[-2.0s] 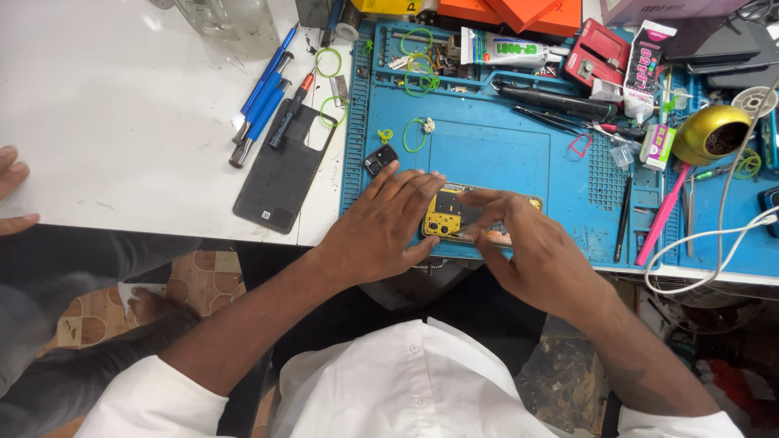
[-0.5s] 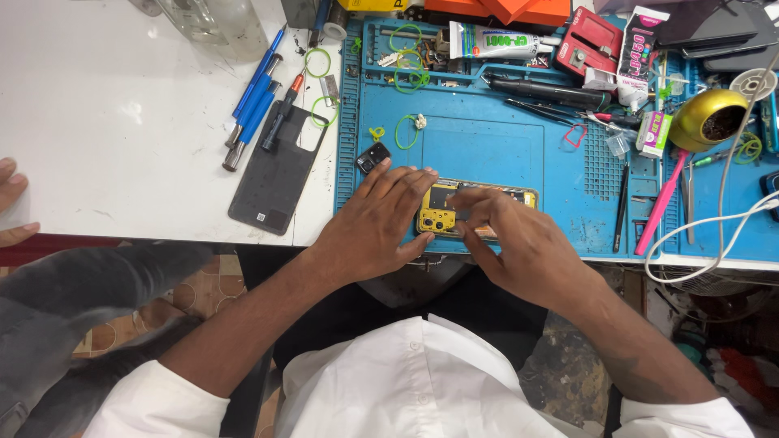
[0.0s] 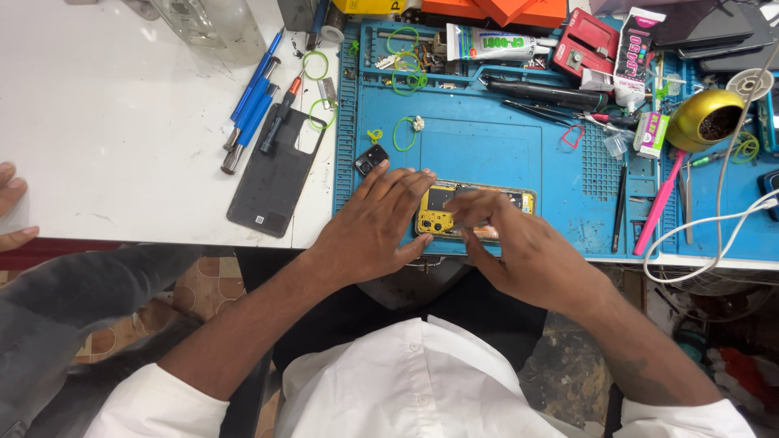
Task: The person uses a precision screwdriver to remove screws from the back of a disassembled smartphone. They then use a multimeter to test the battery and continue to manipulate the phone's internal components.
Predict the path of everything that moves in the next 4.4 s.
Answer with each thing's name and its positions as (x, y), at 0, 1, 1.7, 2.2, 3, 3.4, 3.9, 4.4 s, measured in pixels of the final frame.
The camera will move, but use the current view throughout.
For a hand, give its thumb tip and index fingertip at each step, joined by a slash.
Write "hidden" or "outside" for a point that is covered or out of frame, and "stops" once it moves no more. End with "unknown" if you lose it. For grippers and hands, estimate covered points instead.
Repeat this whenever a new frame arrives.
left hand: (428, 242)/(428, 174) (430, 242)/(428, 175) (428, 242)/(425, 173) (429, 240)/(429, 191) (430, 241)/(423, 226) (395, 199)/(387, 188) (426, 246)/(424, 186) (422, 246)/(426, 184)
right hand: (464, 242)/(469, 219) (467, 232)/(488, 207) (465, 237)/(473, 210) (467, 236)/(475, 204) (462, 231)/(484, 206) (467, 218)/(485, 196) (453, 243)/(466, 210) (449, 226)/(463, 209)

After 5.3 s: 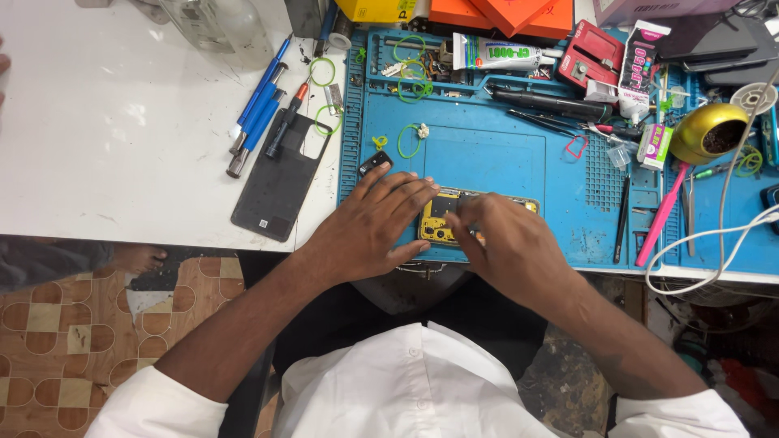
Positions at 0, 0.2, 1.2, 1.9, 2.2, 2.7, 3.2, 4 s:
silver precision screwdriver with red cap: (469, 221) (468, 234) (474, 217) (472, 217) (470, 227) (464, 221) (460, 218) (472, 205)
left hand: (426, 250)/(433, 187) (425, 250)/(433, 185) (429, 251)/(423, 195) (431, 244)/(412, 217) (416, 209)/(413, 191) (412, 208)/(403, 199) (410, 207)/(402, 199) (417, 223)/(414, 210)
right hand: (452, 230)/(464, 219) (455, 250)/(454, 232) (462, 228)/(475, 205) (458, 223)/(469, 205) (460, 241)/(457, 223) (453, 235)/(455, 218) (451, 233)/(462, 209) (458, 214)/(471, 187)

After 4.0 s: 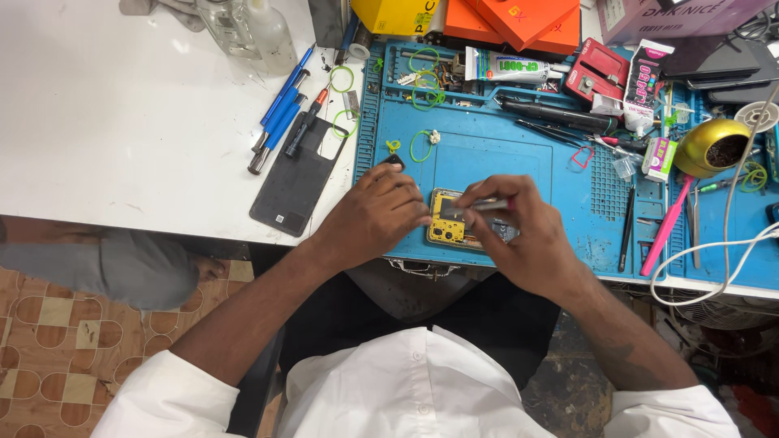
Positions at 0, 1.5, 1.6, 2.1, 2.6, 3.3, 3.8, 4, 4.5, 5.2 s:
yellow phone back cover with black inner side: (298, 174) (298, 174) (298, 174) (299, 171) (304, 158) (295, 139) (297, 155) stops
silver precision screwdriver with red cap: (483, 207) (465, 217) (461, 212) (476, 213) (475, 217) (462, 229) (471, 216) stops
left hand: (428, 224)/(425, 212) (403, 213)/(430, 193) (404, 214)/(431, 194) (320, 205)/(309, 183) (301, 192)/(295, 177) (269, 165)/(274, 153) (265, 165)/(272, 161) (259, 164)/(270, 163) (258, 164)/(269, 165) (262, 165)/(271, 159)
right hand: (469, 215)/(483, 189) (461, 230)/(465, 213) (456, 226)/(475, 201) (461, 220)/(479, 204) (458, 225)/(476, 207) (454, 239)/(457, 224) (458, 223)/(473, 204) (449, 230)/(465, 196) (455, 234)/(459, 204) (457, 233)/(463, 212)

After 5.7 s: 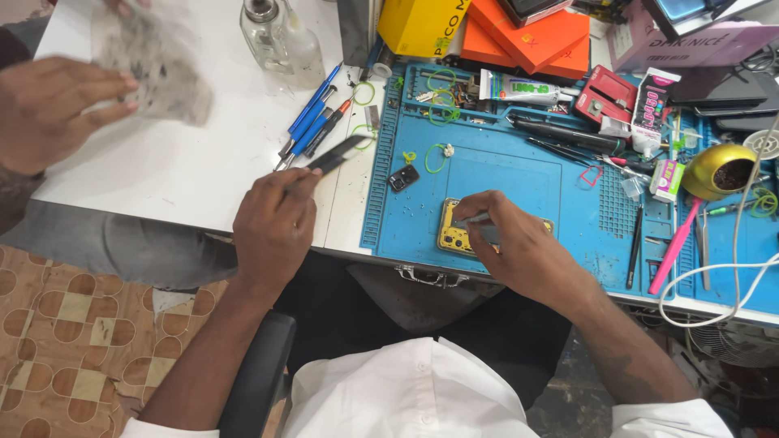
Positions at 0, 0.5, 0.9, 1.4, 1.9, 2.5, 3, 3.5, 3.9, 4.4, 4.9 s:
yellow phone back cover with black inner side: (326, 163) (336, 168) (330, 176) (330, 176) (330, 176) (330, 176) (330, 176) (330, 176) (330, 176) (330, 176) (359, 165)
silver precision screwdriver with red cap: (477, 219) (482, 219) (486, 219) (492, 214) (485, 215) (485, 217) (482, 218) (472, 230) (470, 236) (466, 236) (477, 238)
left hand: (307, 194)/(316, 172) (352, 216)/(347, 188) (418, 240)/(436, 220) (444, 236)/(438, 223) (424, 231)/(442, 220) (432, 234)/(441, 220) (428, 232)/(442, 222) (427, 230)/(440, 220) (426, 231)/(440, 221) (427, 232)/(440, 222) (354, 177)/(365, 160)
right hand: (467, 231)/(469, 211) (472, 229)/(479, 206) (472, 229)/(478, 203) (479, 225)/(491, 200) (474, 224)/(484, 196) (471, 226)/(483, 201) (470, 224)/(480, 196) (463, 247)/(465, 218) (455, 243)/(467, 231) (454, 235)/(470, 227) (466, 253)/(473, 237)

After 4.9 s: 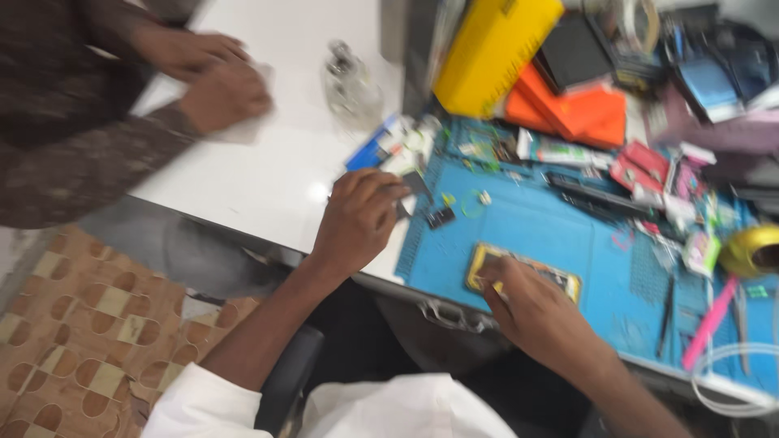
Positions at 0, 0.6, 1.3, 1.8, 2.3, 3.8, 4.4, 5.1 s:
yellow phone back cover with black inner side: (396, 197) (383, 193) (243, 133) (255, 180) (372, 211) stops
silver precision screwdriver with red cap: (497, 277) (509, 281) (507, 272) (507, 286) (499, 277) (516, 262) (516, 259) (509, 258)
left hand: (391, 207)/(402, 193) (369, 214)/(368, 199) (263, 171)/(247, 153) (269, 185)/(301, 171) (349, 199)/(349, 191) (449, 284)/(453, 254) (449, 250)/(445, 239) (448, 263)/(467, 259)
right hand: (486, 290)/(494, 276) (496, 288)/(499, 263) (489, 275)/(510, 261) (491, 290)/(500, 274) (485, 280)/(495, 267) (501, 268)/(519, 249) (501, 263)/(514, 242) (496, 266)/(506, 241)

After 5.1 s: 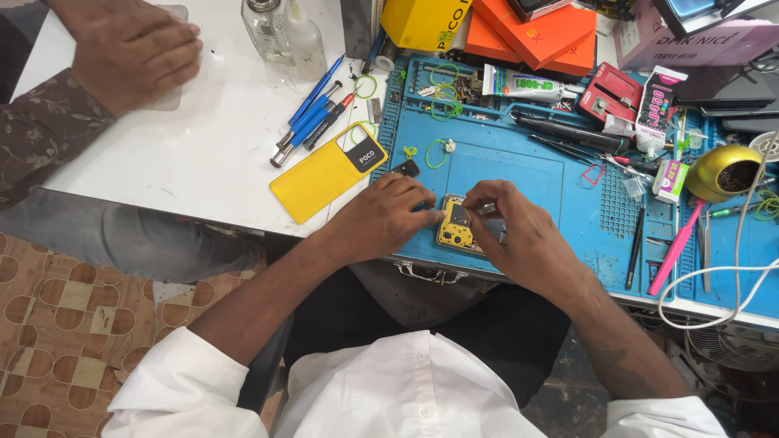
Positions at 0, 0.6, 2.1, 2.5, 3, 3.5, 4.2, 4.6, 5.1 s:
silver precision screwdriver with red cap: (482, 211) (472, 214) (479, 215) (479, 213) (490, 209) (574, 192) (604, 242) (603, 242) (606, 236)
right hand: (469, 221)/(477, 193) (463, 231)/(471, 201) (470, 228)/(473, 200) (471, 229)/(475, 199) (476, 221)/(485, 191) (563, 195)/(589, 163) (590, 245)/(626, 204) (589, 244)/(622, 214) (593, 242)/(620, 219)

